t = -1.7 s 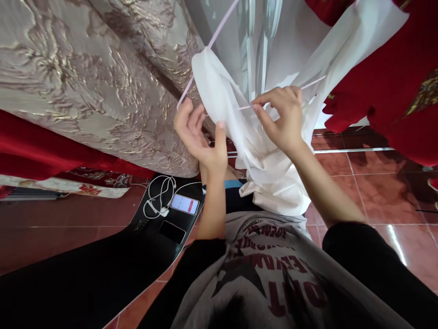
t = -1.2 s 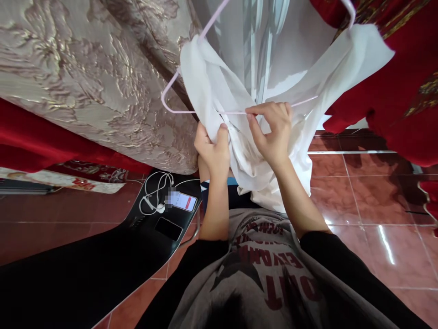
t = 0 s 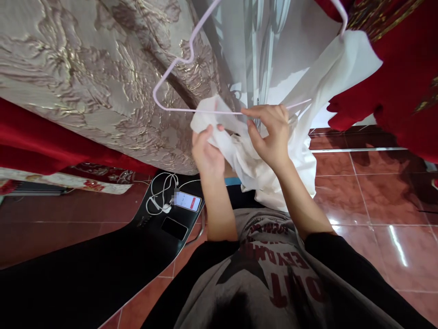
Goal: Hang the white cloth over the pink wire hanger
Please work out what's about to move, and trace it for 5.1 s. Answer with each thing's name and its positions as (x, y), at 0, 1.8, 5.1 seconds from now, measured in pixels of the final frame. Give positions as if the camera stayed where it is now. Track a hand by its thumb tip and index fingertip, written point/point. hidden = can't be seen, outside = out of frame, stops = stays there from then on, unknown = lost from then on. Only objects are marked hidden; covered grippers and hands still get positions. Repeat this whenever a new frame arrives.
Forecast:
white cloth garment: (264, 174) (272, 160) (276, 150)
pink wire hanger: (260, 55) (276, 45) (276, 35)
left hand: (205, 121)/(214, 117) (223, 106)/(233, 118) (189, 56)/(197, 68)

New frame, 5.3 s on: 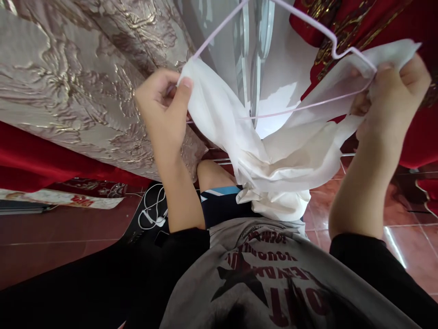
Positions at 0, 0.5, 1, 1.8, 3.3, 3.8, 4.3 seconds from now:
white cloth garment: (274, 163) (274, 164) (269, 156) (269, 154) (262, 180) (267, 166) (271, 166)
pink wire hanger: (267, 59) (270, 57) (269, 58) (268, 57) (254, 72) (249, 74) (248, 74)
left hand: (185, 82)/(192, 91) (190, 82)/(194, 93) (192, 82)/(192, 95) (206, 97)/(195, 84) (197, 135)/(195, 123) (198, 124)/(208, 130) (196, 123)/(212, 130)
right hand: (379, 72)/(375, 70) (402, 35)/(374, 43) (349, 16)/(350, 60) unknown

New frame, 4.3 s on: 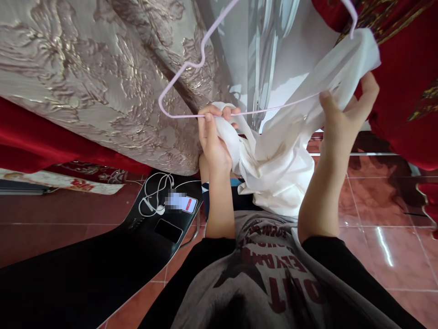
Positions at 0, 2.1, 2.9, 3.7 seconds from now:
white cloth garment: (279, 160) (273, 161) (264, 157) (271, 158)
pink wire hanger: (267, 55) (278, 53) (290, 47) (284, 41)
left hand: (205, 108)/(221, 118) (213, 110)/(221, 119) (181, 61)/(187, 24) (194, 46)/(217, 61)
right hand: (316, 99)/(357, 73) (291, 92)/(282, 102) (294, 103)/(285, 112) (370, 74)/(354, 77)

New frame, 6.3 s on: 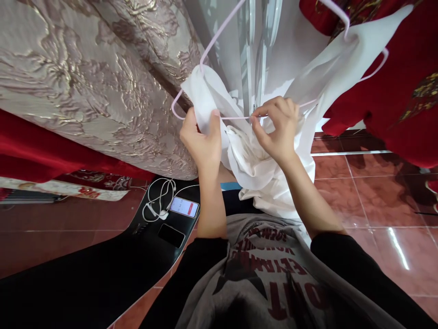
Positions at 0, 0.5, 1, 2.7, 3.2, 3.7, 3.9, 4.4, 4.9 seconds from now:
white cloth garment: (264, 164) (260, 163) (265, 170) (275, 164) (274, 164) (262, 164) (259, 165) (256, 160) (255, 159)
pink wire hanger: (274, 57) (271, 57) (265, 62) (251, 58) (253, 57) (262, 55) (271, 55) (279, 52) (283, 54)
left hand: (214, 112)/(211, 120) (156, 75)/(167, 74) (191, 125)/(196, 114) (192, 106)/(196, 117) (198, 109)/(200, 116) (205, 111)/(208, 118) (202, 120)/(206, 126) (158, 109)/(150, 121) (162, 97)/(169, 88)

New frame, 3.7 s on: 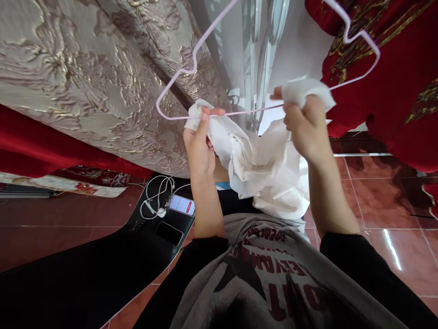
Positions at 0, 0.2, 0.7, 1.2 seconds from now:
pink wire hanger: (268, 53) (277, 53) (285, 51) (289, 53)
left hand: (208, 109)/(210, 116) (205, 118)/(208, 124) (160, 106)/(151, 117) (164, 93)/(171, 84)

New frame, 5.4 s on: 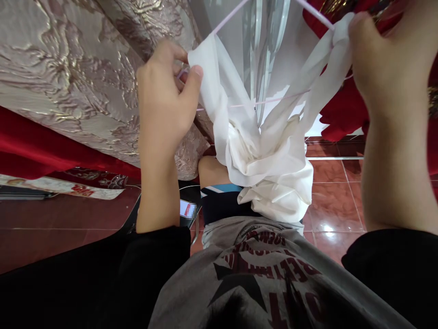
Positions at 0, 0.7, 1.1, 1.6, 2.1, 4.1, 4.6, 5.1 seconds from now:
white cloth garment: (267, 155) (267, 166) (263, 171) (265, 172) (263, 167) (273, 160) (275, 164) (268, 169)
pink wire hanger: (270, 50) (281, 58) (277, 63) (280, 65) (278, 65) (257, 64) (267, 65) (268, 63)
left hand: (195, 77)/(195, 69) (232, 126)/(212, 110) (221, 117)/(220, 124) (217, 109)/(218, 116) (153, 113)/(155, 97) (212, 118)/(218, 125) (214, 119)/(218, 127) (221, 120)/(224, 127)
right hand: (362, 31)/(357, 3) (254, 120)/(252, 115) (251, 125)/(251, 126) (254, 126)/(254, 127) (251, 124)/(250, 124) (335, 80)/(323, 96) outside unknown

